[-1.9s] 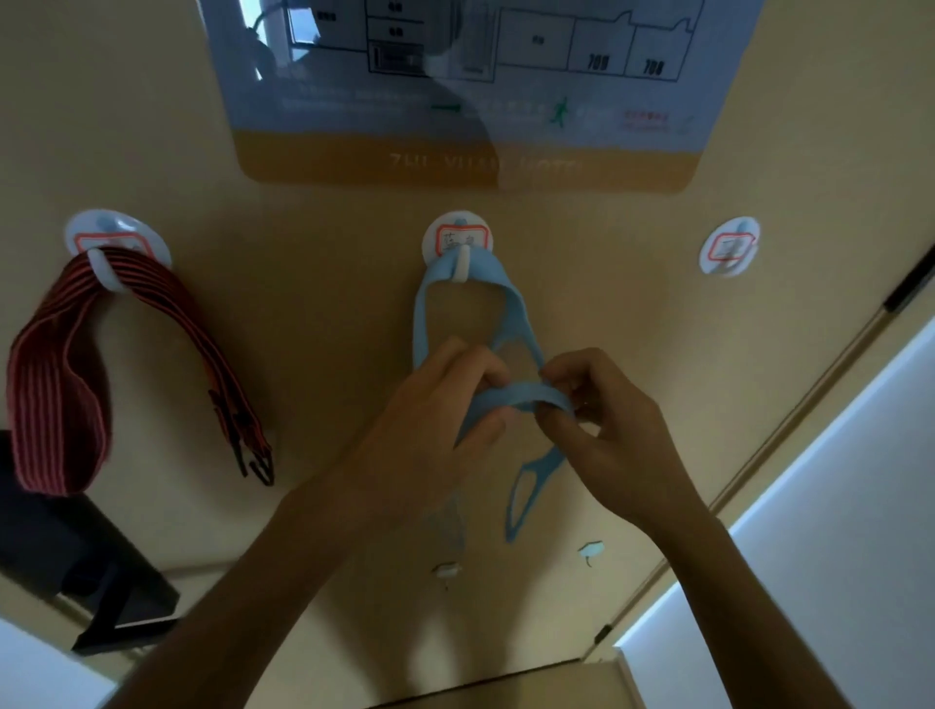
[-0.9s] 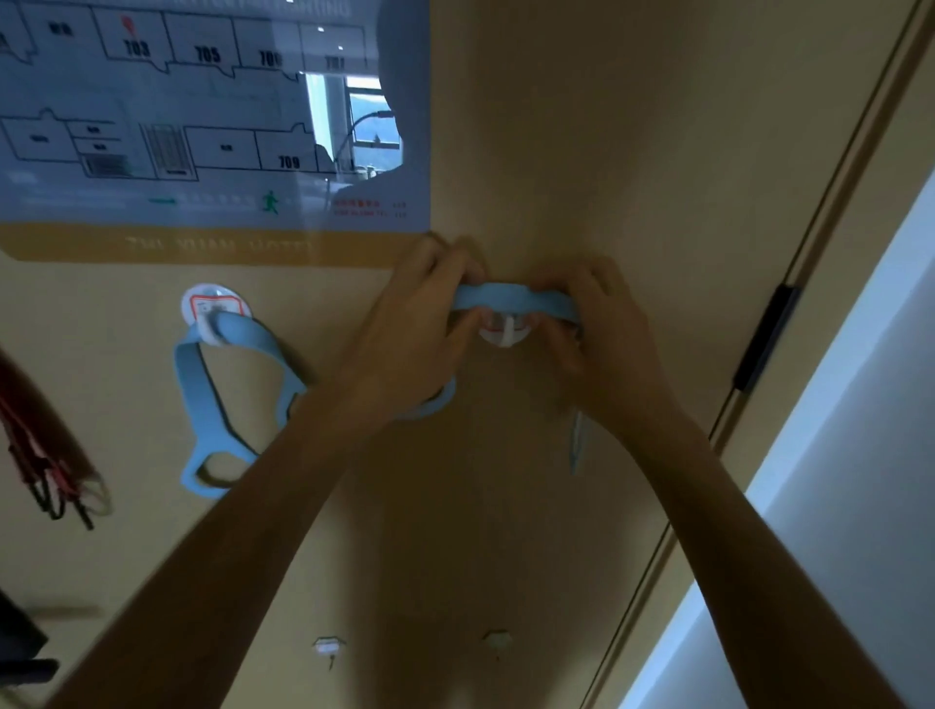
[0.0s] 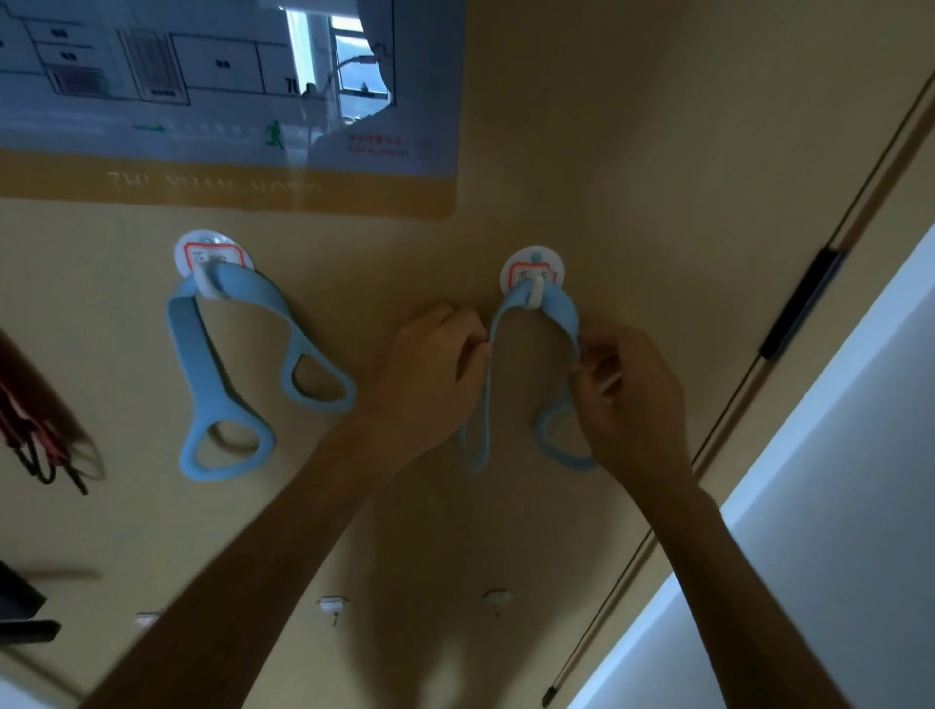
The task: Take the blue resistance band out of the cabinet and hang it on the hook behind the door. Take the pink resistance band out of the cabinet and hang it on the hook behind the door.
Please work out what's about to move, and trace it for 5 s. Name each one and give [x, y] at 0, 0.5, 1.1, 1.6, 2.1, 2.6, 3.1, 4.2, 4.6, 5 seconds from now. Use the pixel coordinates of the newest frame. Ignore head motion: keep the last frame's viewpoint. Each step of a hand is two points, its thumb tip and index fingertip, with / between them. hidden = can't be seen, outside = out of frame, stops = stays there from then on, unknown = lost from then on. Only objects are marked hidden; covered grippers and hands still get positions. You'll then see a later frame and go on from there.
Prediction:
left hand: [485, 336]/[480, 348] [401, 493]/[402, 502] outside outside unknown
right hand: [576, 365]/[575, 342] [519, 527]/[517, 517] outside/[405, 691] outside unknown

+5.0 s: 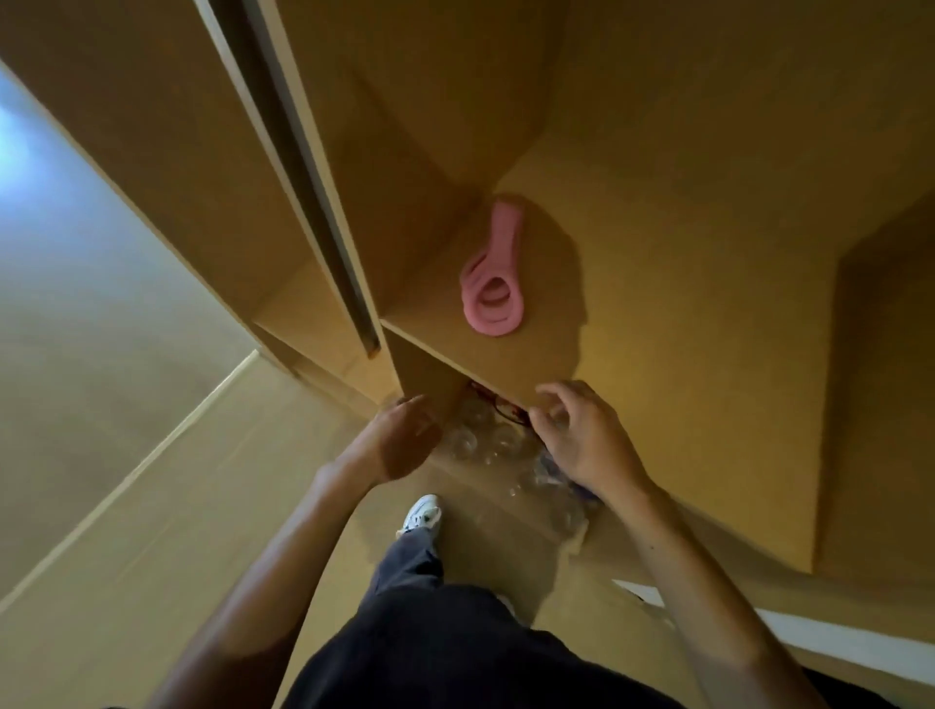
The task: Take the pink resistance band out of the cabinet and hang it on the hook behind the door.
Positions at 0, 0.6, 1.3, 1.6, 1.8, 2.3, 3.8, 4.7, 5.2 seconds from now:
pink resistance band: [492, 272] [492, 246] [491, 248] [539, 306] [600, 367] outside outside hidden hidden
pink resistance band: [497, 269] [497, 244] [493, 246] [544, 302] [608, 364] outside outside hidden hidden
left hand: [440, 425]/[443, 420] [446, 293]/[449, 273] [443, 296]/[448, 295] [475, 296]/[479, 296] [525, 332]/[531, 332] [679, 645]/[673, 628] outside outside unknown
right hand: [532, 406]/[534, 387] [458, 258]/[516, 264] [459, 259]/[503, 252] [534, 303]/[554, 313] [600, 370]/[616, 382] outside outside unknown

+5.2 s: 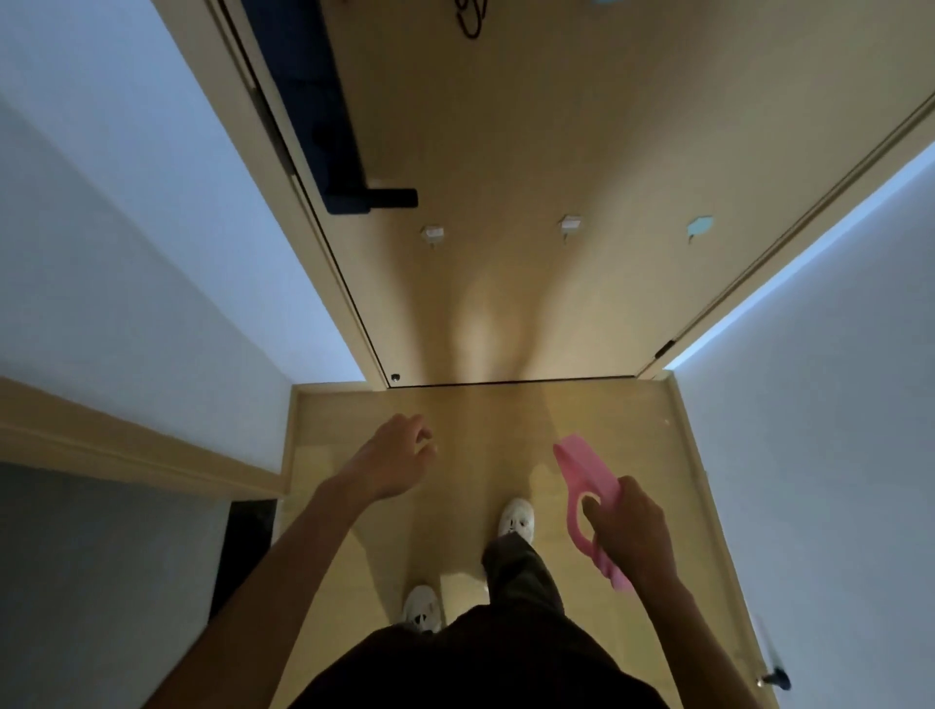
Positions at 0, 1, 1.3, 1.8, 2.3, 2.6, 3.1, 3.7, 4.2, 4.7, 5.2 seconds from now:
pink resistance band: [587, 479] [523, 190] [502, 189] [487, 217] [462, 261] [443, 262] [437, 249] [437, 264] stops
pink resistance band: [592, 474] [526, 180] [501, 181] [488, 212] [461, 257] [443, 259] [437, 246] [436, 261] [438, 259] [439, 269] [466, 284]
left hand: [434, 441]/[430, 431] [511, 166]/[523, 167] [497, 178]/[498, 177] [491, 215]/[485, 199] [451, 258]/[443, 253] [427, 265]/[424, 250] [426, 252]/[419, 237] [431, 259]/[432, 256] [429, 264]/[417, 254] [430, 270]/[417, 255] [459, 286]/[445, 277]
right hand: [588, 497]/[604, 496] [525, 232]/[528, 224] [494, 212]/[503, 192] [499, 224]/[495, 206] [469, 264]/[471, 249] [456, 266]/[457, 253] [447, 255]/[453, 243] [441, 264]/[443, 257] [441, 264]/[449, 253] [450, 276]/[454, 265] [475, 292]/[480, 279]

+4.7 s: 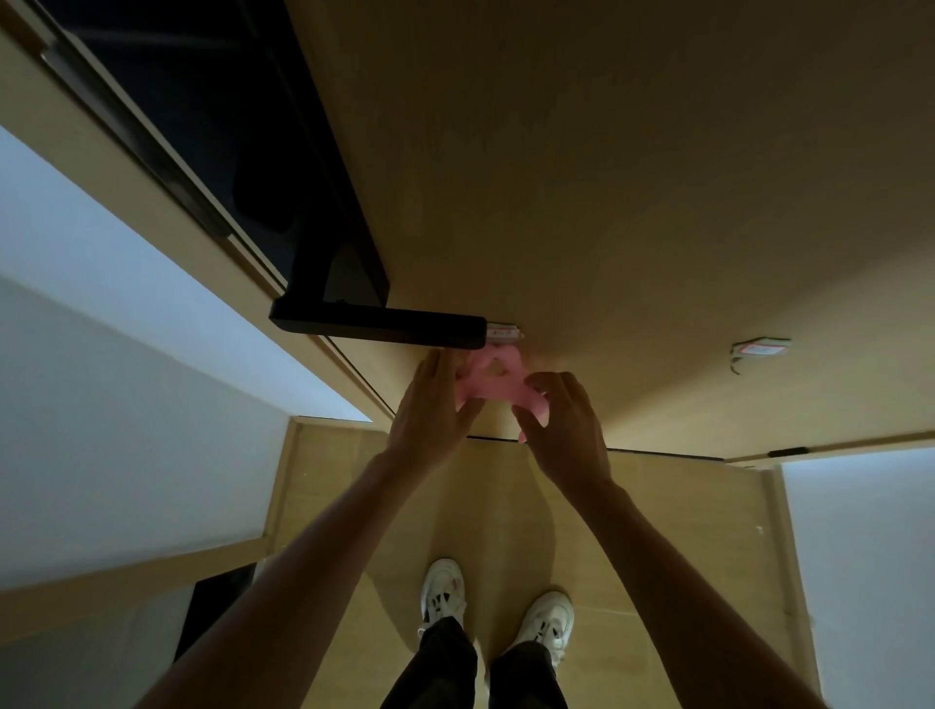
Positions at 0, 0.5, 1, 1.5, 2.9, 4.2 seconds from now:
pink resistance band: [500, 389] [544, 426] [731, 399] [745, 369] [751, 372] [736, 376]
left hand: [484, 393]/[465, 360] [532, 435]/[509, 411] [712, 403]/[696, 378] [727, 384]/[703, 369] [730, 361]/[717, 353] [721, 377]/[684, 370]
right hand: [517, 404]/[526, 382] [559, 442]/[568, 416] [741, 425]/[757, 401] [759, 388]/[773, 366] [752, 386]/[755, 370] [740, 391]/[757, 373]

